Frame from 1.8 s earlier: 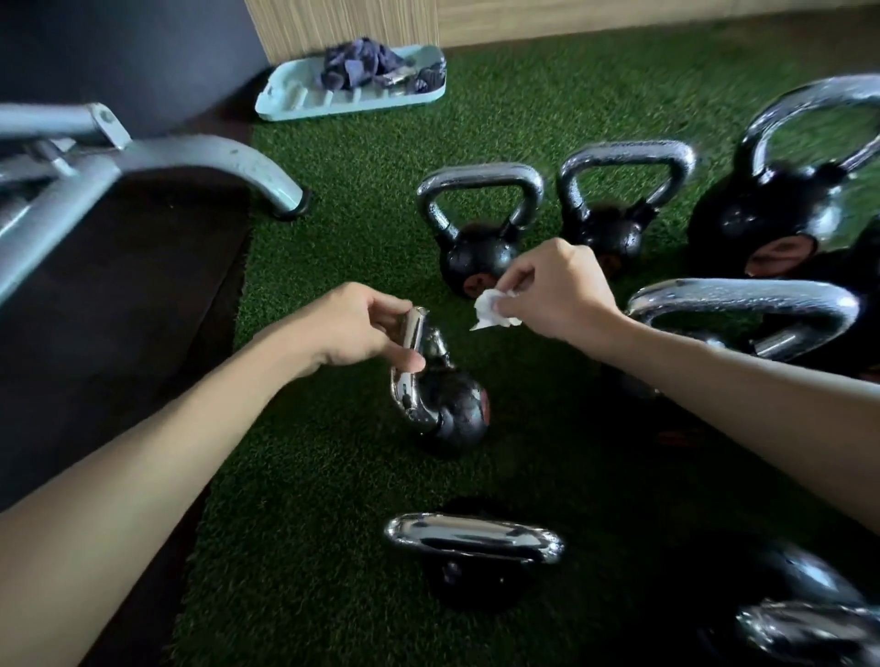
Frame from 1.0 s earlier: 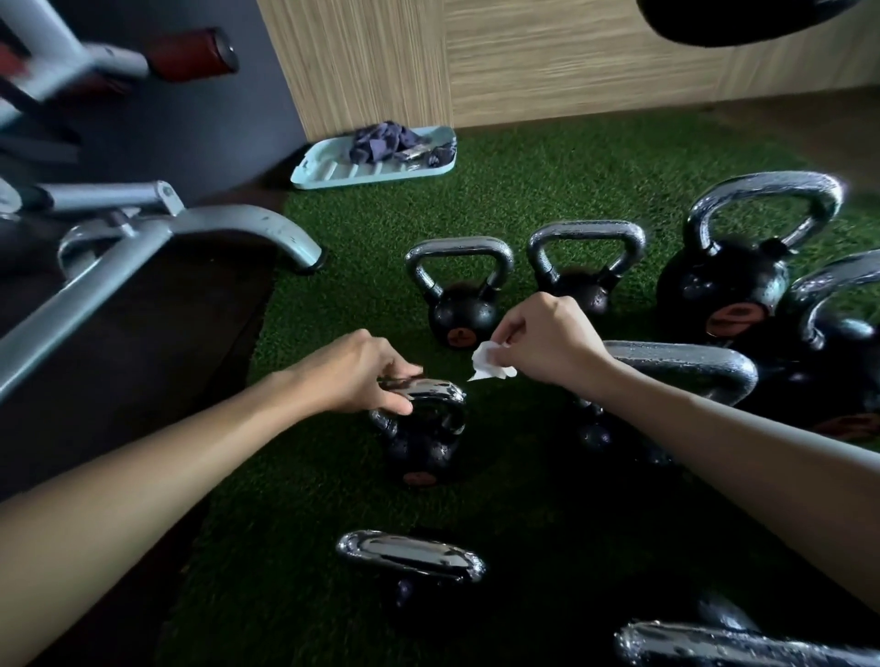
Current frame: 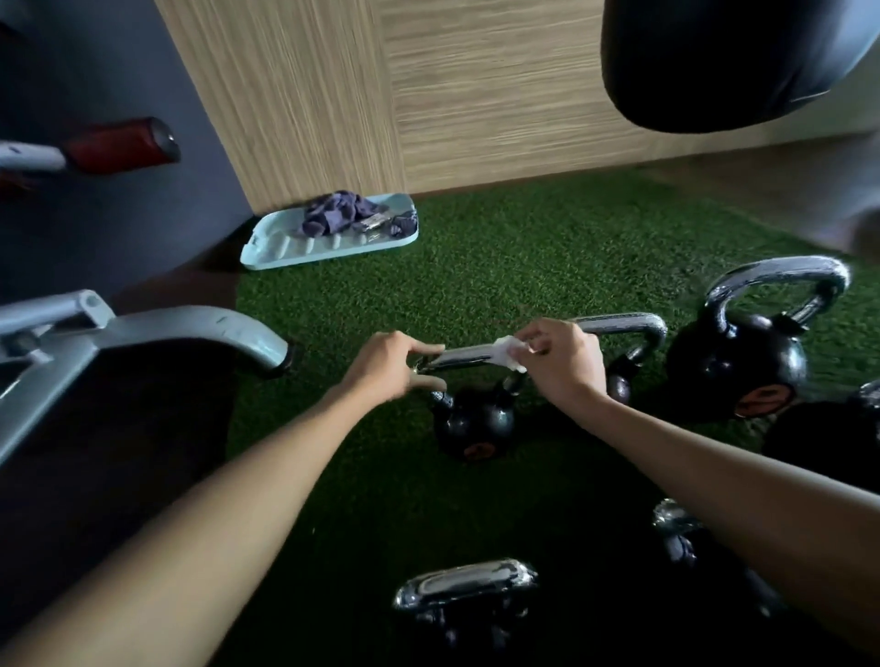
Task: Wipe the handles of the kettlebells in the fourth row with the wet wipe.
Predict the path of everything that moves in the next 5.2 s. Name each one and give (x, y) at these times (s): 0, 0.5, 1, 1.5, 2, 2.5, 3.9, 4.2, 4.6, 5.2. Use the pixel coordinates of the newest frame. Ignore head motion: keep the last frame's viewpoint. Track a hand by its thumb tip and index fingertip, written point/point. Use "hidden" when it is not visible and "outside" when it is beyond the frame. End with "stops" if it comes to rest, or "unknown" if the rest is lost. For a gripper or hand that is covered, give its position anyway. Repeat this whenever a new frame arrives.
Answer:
white wet wipe: (507, 353) (479, 348) (433, 373) (479, 358) (468, 358) (477, 379) (423, 344) (451, 348) (452, 349) (430, 365)
small black kettlebell with chrome handle: (473, 403) (464, 404) (451, 415) (456, 409) (444, 411) (441, 412) (464, 404) (471, 405) stops
left hand: (450, 382)/(441, 345) (448, 369)/(444, 349) (430, 387)/(432, 370) (427, 386)/(426, 364) (409, 400)/(404, 368) (388, 406)/(387, 374) (419, 341)/(418, 325) (451, 362)/(454, 340) (457, 363)/(458, 339) (434, 373)/(428, 362)
right hand: (509, 343)/(517, 340) (471, 344)/(470, 333) (432, 370)/(428, 367) (471, 355)/(465, 349) (467, 362)/(466, 348) (470, 381)/(473, 372) (473, 358)/(468, 337) (487, 356)/(485, 333) (504, 358)/(504, 338) (503, 353)/(502, 336)

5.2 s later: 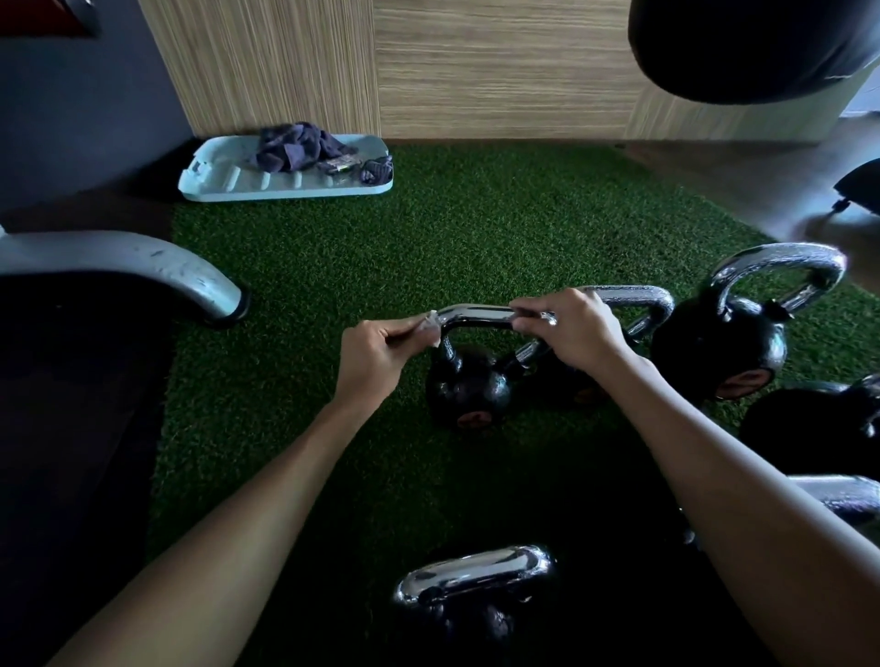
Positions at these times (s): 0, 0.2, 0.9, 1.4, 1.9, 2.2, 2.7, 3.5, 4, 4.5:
white wet wipe: (430, 326) (427, 353) (423, 302) (481, 330) (518, 354) (510, 336) (470, 314) (413, 358) (541, 331) (495, 340)
small black kettlebell with chrome handle: (474, 370) (473, 368) (459, 376) (465, 376) (467, 365) (463, 361) (456, 360) (454, 350) (457, 361) (443, 369)
left hand: (436, 335)/(427, 322) (433, 360)/(427, 346) (416, 313)/(418, 304) (447, 343)/(463, 309) (472, 317)/(454, 309) (471, 313)/(436, 312) (458, 305)/(415, 301) (456, 300)/(425, 297) (452, 316)/(446, 302) (400, 340)/(414, 317)
right hand: (512, 318)/(510, 299) (509, 317)/(508, 297) (457, 313)/(448, 296) (482, 323)/(487, 333) (521, 341)/(526, 349) (523, 325)/(524, 331) (474, 299)/(483, 305) (421, 339)/(422, 346) (553, 299)/(554, 308) (484, 319)/(478, 315)

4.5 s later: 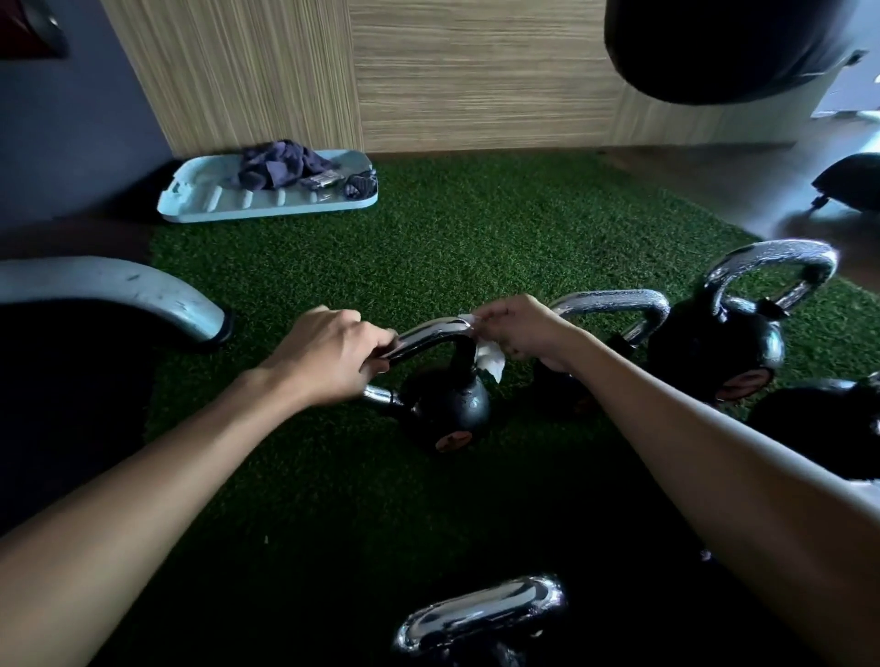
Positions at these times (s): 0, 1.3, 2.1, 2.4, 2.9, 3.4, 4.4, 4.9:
white wet wipe: (488, 352) (451, 389) (440, 369) (455, 373) (411, 401) (403, 383) (405, 364) (450, 370)
small black kettlebell with chrome handle: (436, 386) (432, 404) (437, 406) (443, 401) (424, 409) (433, 411) (419, 407) (430, 407)
left hand: (390, 358)/(403, 333) (342, 319)/(370, 322) (375, 363)/(388, 334) (388, 335)/(366, 317) (377, 353)/(364, 368) (379, 365)/(376, 377) (367, 373)/(358, 381) (378, 357)/(360, 359)
right hand: (476, 331)/(469, 327) (438, 397)/(434, 378) (435, 389)/(430, 374) (440, 394)/(438, 376) (415, 409)/(404, 394) (391, 380)/(395, 366) (391, 360)/(396, 350) (443, 364)/(450, 358)

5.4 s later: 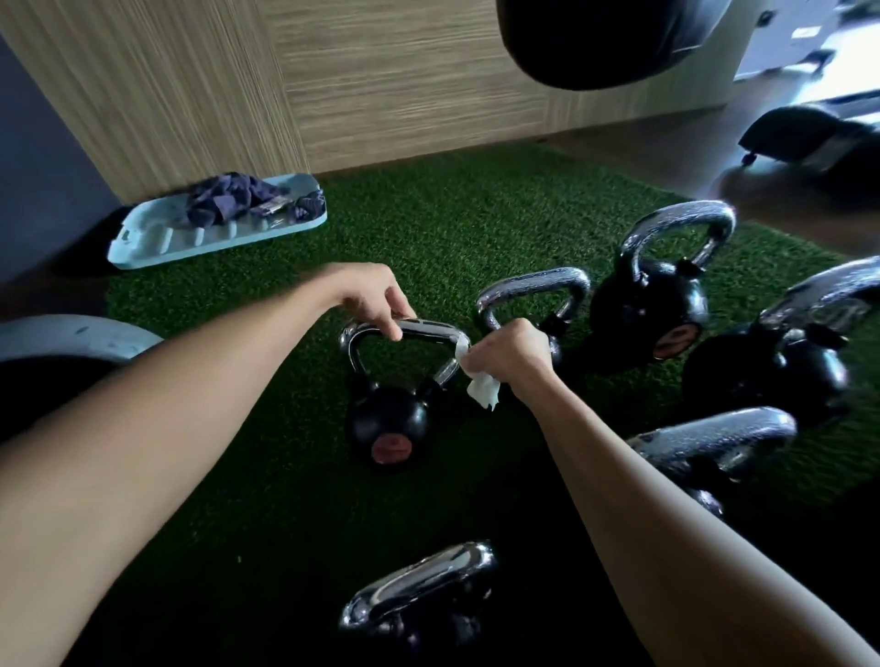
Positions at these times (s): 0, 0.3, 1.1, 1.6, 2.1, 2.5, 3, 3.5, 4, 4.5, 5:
white wet wipe: (480, 381) (479, 391) (313, 412) (290, 409) (280, 405) (289, 406) (297, 402) (303, 388) (319, 381) (355, 365) (399, 385)
small black kettlebell with chrome handle: (395, 395) (383, 404) (356, 388) (349, 386) (346, 384) (350, 388) (350, 389) (338, 397) (346, 398) (350, 397) (364, 403)
left hand: (398, 340)/(414, 322) (380, 354)/(395, 325) (321, 365)/(315, 341) (314, 360)/(303, 346) (301, 359)/(295, 361) (289, 374)/(297, 354) (283, 377)/(295, 357) (266, 381)/(278, 360) (280, 374)/(291, 355) (290, 368)/(301, 352) (312, 358)/(318, 349)
right hand: (465, 344)/(488, 363) (461, 370)/(472, 371) (314, 401)/(312, 391) (285, 399)/(293, 410) (276, 393)/(288, 391) (289, 393)/(296, 390) (295, 393)/(299, 386) (301, 382)/(304, 380) (325, 372)/(326, 374) (357, 355)/(361, 364) (402, 368)/(398, 371)

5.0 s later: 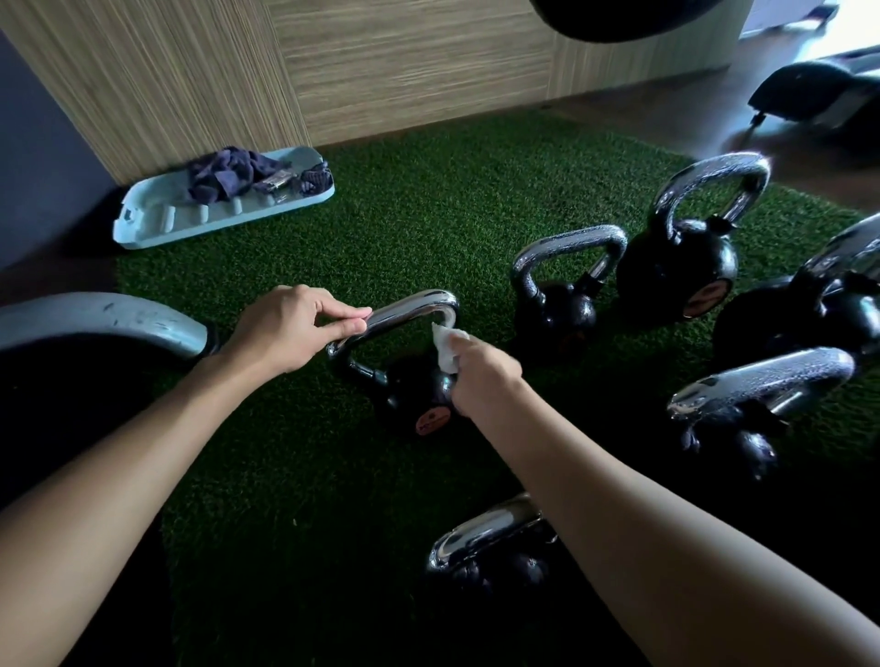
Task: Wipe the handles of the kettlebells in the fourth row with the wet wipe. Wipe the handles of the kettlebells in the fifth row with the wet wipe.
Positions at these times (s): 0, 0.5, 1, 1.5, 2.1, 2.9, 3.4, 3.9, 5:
white wet wipe: (447, 347) (507, 325) (604, 243) (622, 214) (594, 241) (599, 248) (624, 242) (618, 264) (611, 194)
small black kettlebell with chrome handle: (407, 367) (414, 369) (431, 366) stops
small black kettlebell with chrome handle: (562, 292) (562, 292) (562, 292) (573, 285) (578, 289) (580, 293) (586, 287) (586, 281) (597, 277)
left hand: (367, 319)/(369, 311) (387, 312)/(388, 300) (502, 252)/(502, 237) (555, 252)/(541, 239) (558, 261)/(549, 244) (560, 265)/(550, 248) (547, 276)/(542, 254) (534, 272)/(526, 262) (617, 199)/(602, 175)
right hand: (451, 329)/(444, 333) (502, 315)/(508, 314) (599, 241)/(607, 234) (616, 204)/(628, 206) (585, 241)/(580, 233) (584, 249)/(582, 239) (620, 240)/(614, 226) (615, 261)/(614, 252) (613, 190)/(609, 198)

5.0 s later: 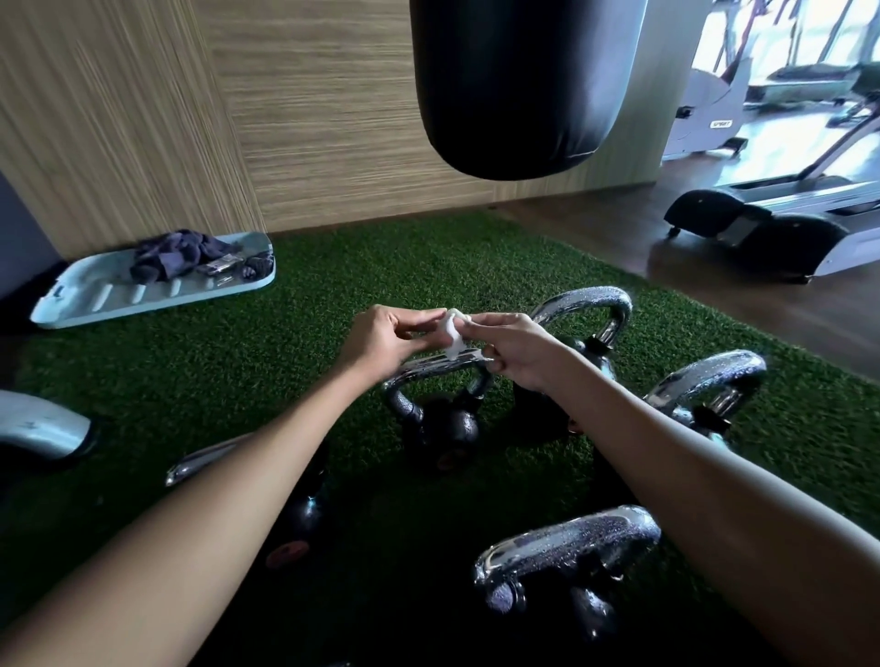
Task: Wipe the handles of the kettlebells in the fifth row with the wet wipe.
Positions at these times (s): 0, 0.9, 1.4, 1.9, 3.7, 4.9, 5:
white wet wipe: (452, 331) (442, 358) (451, 384) (431, 400) (497, 378) (438, 341) (434, 342)
small black kettlebell with chrome handle: (441, 410) (454, 408) (475, 411) (468, 409) (438, 406) (419, 400) (415, 400)
left hand: (451, 339)/(446, 312) (440, 353)/(438, 341) (453, 386)/(442, 376) (428, 402)/(424, 391) (425, 372)/(379, 380) (412, 345)/(380, 353) (406, 344)/(376, 354)
right hand: (453, 329)/(456, 332) (483, 373)/(477, 349) (518, 388)/(513, 357) (498, 381)/(492, 354) (500, 377)/(502, 377) (433, 340)/(439, 344) (430, 339)/(434, 343)

